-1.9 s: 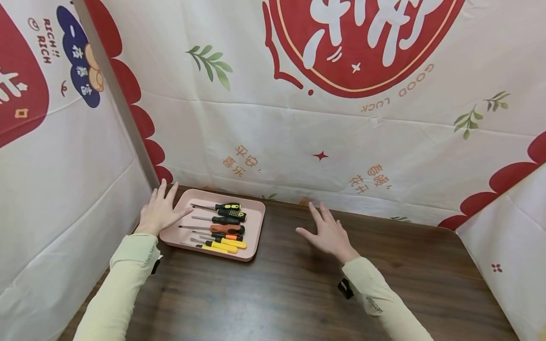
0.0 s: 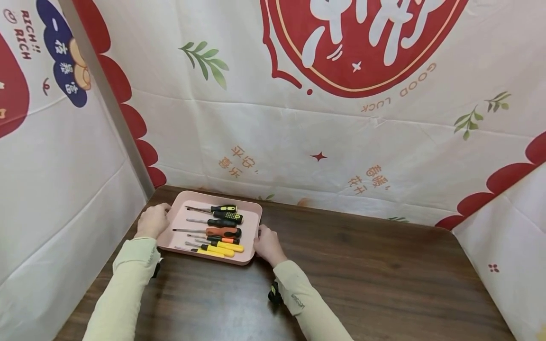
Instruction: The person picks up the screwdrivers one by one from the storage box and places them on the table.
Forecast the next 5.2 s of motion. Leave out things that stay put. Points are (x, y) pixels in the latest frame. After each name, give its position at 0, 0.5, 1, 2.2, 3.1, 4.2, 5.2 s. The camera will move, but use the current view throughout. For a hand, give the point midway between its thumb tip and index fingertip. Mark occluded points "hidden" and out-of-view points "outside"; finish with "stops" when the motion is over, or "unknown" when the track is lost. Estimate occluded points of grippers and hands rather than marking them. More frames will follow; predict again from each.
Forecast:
pink plastic tray: (210, 227) (216, 229) (237, 233) (290, 240) stops
left hand: (177, 212) (183, 216) (204, 220) (252, 229) stops
right hand: (266, 234) (274, 234) (295, 240) (349, 249) (349, 249) (347, 226) (316, 219)

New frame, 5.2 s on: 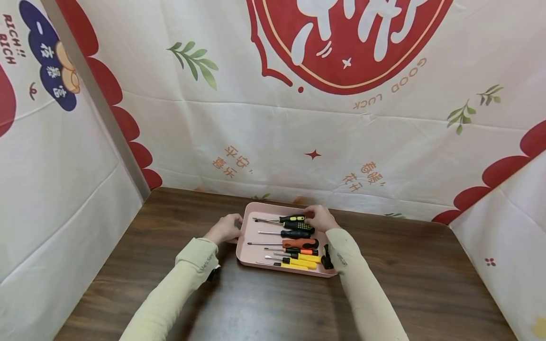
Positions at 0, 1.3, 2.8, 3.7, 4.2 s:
black screwdriver with yellow patches: (284, 219) (284, 219) (287, 216) (300, 211) (319, 207)
right hand: (312, 217) (309, 218) (308, 216) (324, 211) (344, 207)

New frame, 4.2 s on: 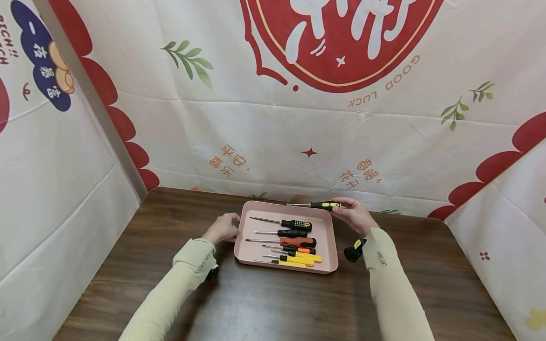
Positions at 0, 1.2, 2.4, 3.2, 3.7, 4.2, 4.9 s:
black screwdriver with yellow patches: (316, 205) (364, 211) (365, 227) (363, 229) (360, 227) (360, 227) (362, 232)
right hand: (340, 205) (390, 212) (390, 229) (384, 231) (385, 231) (385, 230) (389, 225)

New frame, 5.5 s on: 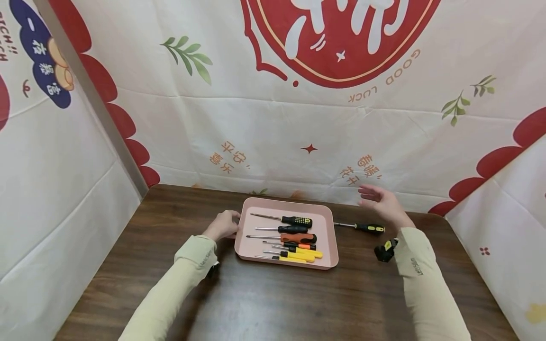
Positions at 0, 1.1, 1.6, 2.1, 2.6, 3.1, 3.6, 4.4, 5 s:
black screwdriver with yellow-dotted handle: (286, 220) (286, 220) (286, 220) (286, 219) (286, 219) (286, 219) (288, 214) (288, 211) (295, 209)
right hand: (367, 193) (312, 211) (309, 217) (309, 221) (310, 221) (310, 219) (311, 211) (313, 209) (323, 206)

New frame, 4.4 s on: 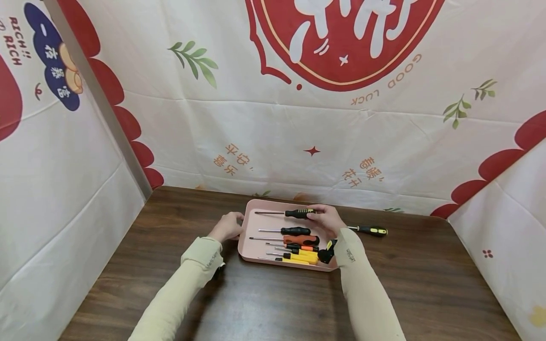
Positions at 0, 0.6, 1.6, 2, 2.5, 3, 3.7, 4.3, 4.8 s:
black screwdriver with yellow-dotted handle: (291, 213) (298, 211) (327, 206) (341, 209) (357, 210) (373, 218) (383, 227) (376, 237) (374, 240)
right hand: (315, 211) (326, 208) (357, 206) (373, 208) (390, 212) (407, 218) (417, 227) (411, 236) (407, 239)

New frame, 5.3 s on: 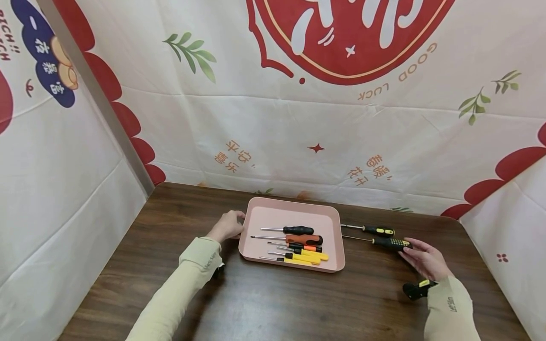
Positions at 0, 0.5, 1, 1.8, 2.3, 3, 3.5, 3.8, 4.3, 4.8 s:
right hand: (415, 243) (410, 242) (407, 243) (406, 243) (408, 217) (343, 200) (312, 209) (306, 216) (305, 224) (307, 230)

